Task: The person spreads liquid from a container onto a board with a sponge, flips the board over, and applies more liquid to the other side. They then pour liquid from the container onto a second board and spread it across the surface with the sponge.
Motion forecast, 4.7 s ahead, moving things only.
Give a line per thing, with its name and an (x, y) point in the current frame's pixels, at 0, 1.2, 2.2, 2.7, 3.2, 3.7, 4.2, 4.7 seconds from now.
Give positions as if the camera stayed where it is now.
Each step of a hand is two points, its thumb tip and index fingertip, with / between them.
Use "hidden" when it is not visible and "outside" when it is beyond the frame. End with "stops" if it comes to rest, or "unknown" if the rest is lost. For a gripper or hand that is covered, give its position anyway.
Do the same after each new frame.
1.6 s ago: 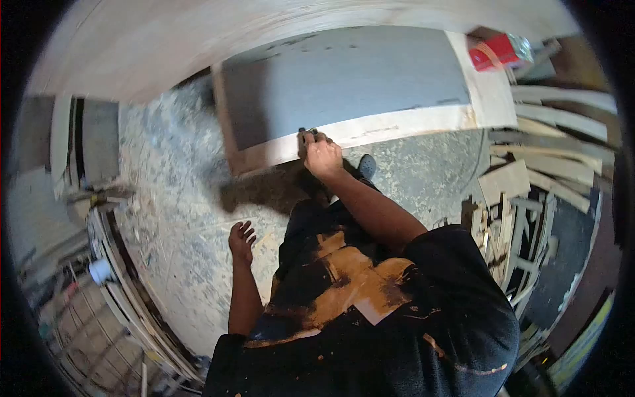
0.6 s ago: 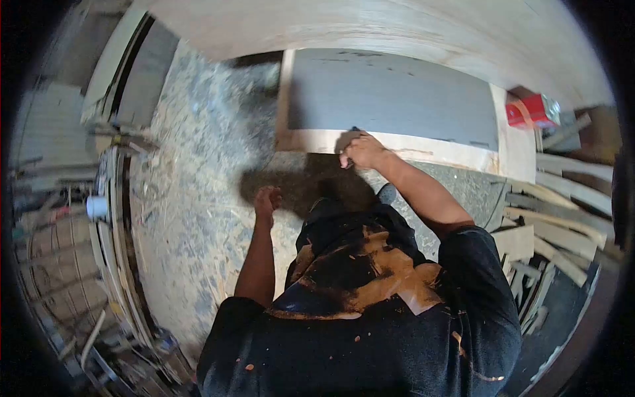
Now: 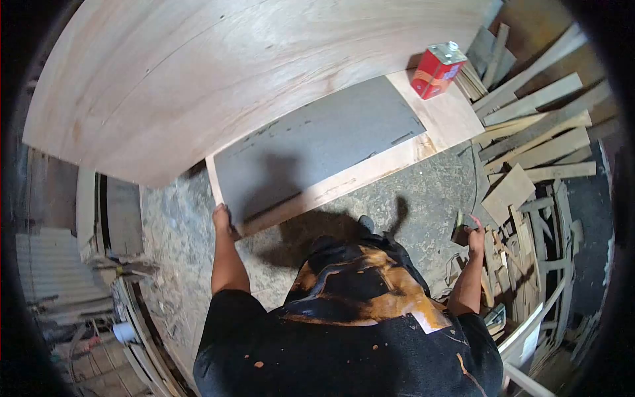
red metal glue can: (438, 70) (438, 70) (438, 74) (421, 78) (418, 79) (428, 78) (426, 73) (426, 73)
small white can cap: (452, 46) (452, 46) (452, 46) (455, 46) (457, 47) (460, 48) (454, 34) (472, 94)
flat grey spreader with yellowish edge: (462, 227) (471, 200) (510, 159) (517, 137) (502, 127) (505, 128) (508, 130) (500, 125)
grey rectangular laminate board: (316, 146) (346, 146) (468, 100) stops
left hand: (224, 204)/(226, 207) (243, 195)/(242, 186) (458, 46)/(463, 40) (448, 49)/(445, 48) (451, 52)/(447, 47) (462, 53)/(458, 47) (453, 37)/(451, 30) (471, 96)/(469, 94)
right hand: (466, 231)/(467, 217) (479, 198)/(483, 192) (518, 156)/(516, 156) (523, 135)/(519, 133) (506, 124)/(503, 121) (510, 126)/(508, 122) (513, 125)/(510, 123) (507, 121)/(504, 120)

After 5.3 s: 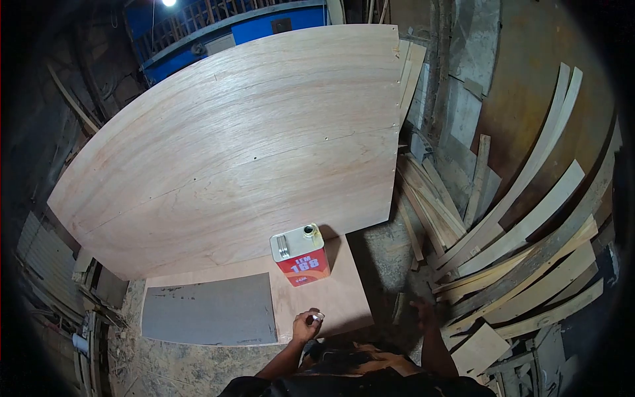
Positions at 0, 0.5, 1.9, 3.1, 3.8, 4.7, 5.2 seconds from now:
small white can cap: (317, 317) (316, 318) (311, 319) (304, 328) (304, 314) (325, 310) (318, 307)
left hand: (318, 320)/(316, 314) (314, 325)/(309, 318) (305, 322)/(303, 319) (298, 324)/(297, 322) (298, 318)/(294, 311) (313, 312)/(319, 308) (317, 315)/(310, 310)
right hand: (413, 305)/(418, 296) (409, 305)/(409, 300) (407, 311)/(412, 302) (403, 310)/(405, 304) (404, 310)/(406, 305) (409, 311)/(415, 305) (408, 309)/(412, 303)

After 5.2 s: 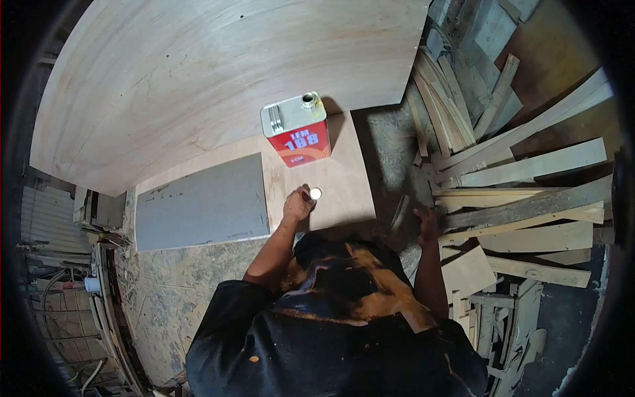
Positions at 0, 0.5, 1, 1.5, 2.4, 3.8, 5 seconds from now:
small white can cap: (316, 194) (314, 191) (323, 191) (305, 192) (322, 189) (335, 204) (325, 204)
flat grey spreader with yellowish edge: (407, 215) (408, 212) (407, 212) (406, 213) (407, 214) (351, 213) (346, 208)
left hand: (313, 202)/(306, 196) (313, 196)/(307, 192) (310, 200)/(310, 184) (304, 200)/(300, 181) (314, 198)/(316, 187) (330, 211)/(338, 197) (320, 209)/(323, 193)
right hand: (416, 209)/(419, 202) (417, 208)/(420, 200) (416, 206)/(417, 199) (416, 208)/(417, 202) (417, 210)/(419, 203) (352, 202)/(357, 190) (346, 201)/(347, 191)

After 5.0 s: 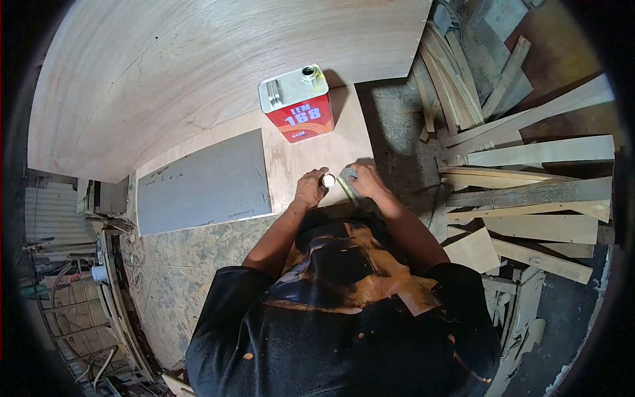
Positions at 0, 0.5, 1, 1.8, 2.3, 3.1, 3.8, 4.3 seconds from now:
red metal glue can: (297, 104) (297, 104) (297, 104) (297, 104) (298, 105) (265, 102) (186, 184) (191, 178)
flat grey spreader with yellowish edge: (350, 186) (362, 178) (366, 182) (374, 184) (420, 215) (362, 275) (325, 296) (314, 285)
left hand: (323, 186)/(326, 170) (321, 182)/(315, 171) (321, 196)/(310, 164) (293, 185)/(284, 152) (288, 140)/(268, 97) (243, 117)/(223, 70) (176, 194)/(164, 155) (181, 191)/(178, 151)
right hand: (350, 179)/(351, 168) (364, 169)/(370, 157) (371, 174)/(374, 167) (378, 177)/(382, 168) (431, 212)/(431, 206) (370, 280)/(381, 274) (329, 303)/(346, 299) (318, 293)/(337, 287)

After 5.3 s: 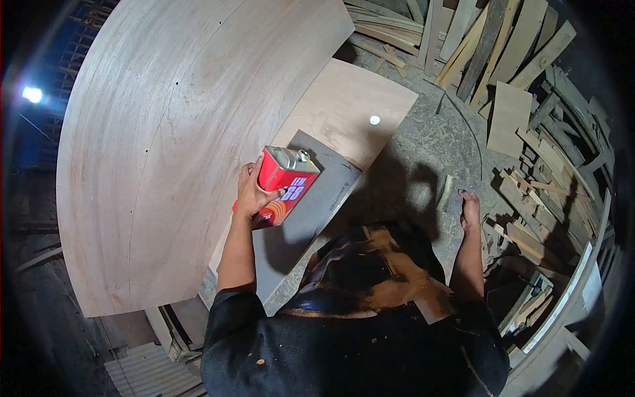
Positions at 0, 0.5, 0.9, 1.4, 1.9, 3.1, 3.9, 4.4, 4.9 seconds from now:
red metal glue can: (281, 186) (281, 189) (279, 191) (277, 191) hidden (251, 260) (220, 301) (219, 317) (223, 328)
flat grey spreader with yellowish edge: (451, 196) (454, 200) (453, 201) (453, 202) (453, 205) (430, 207) (337, 231) (278, 242) (242, 267)
right hand: (461, 192)/(463, 187) (464, 197)/(470, 195) (464, 198)/(468, 194) (464, 200)/(466, 195) (463, 203)/(469, 198) (436, 201)/(447, 193) (335, 230)/(352, 217) (277, 237)/(278, 229) (240, 263)/(237, 257)

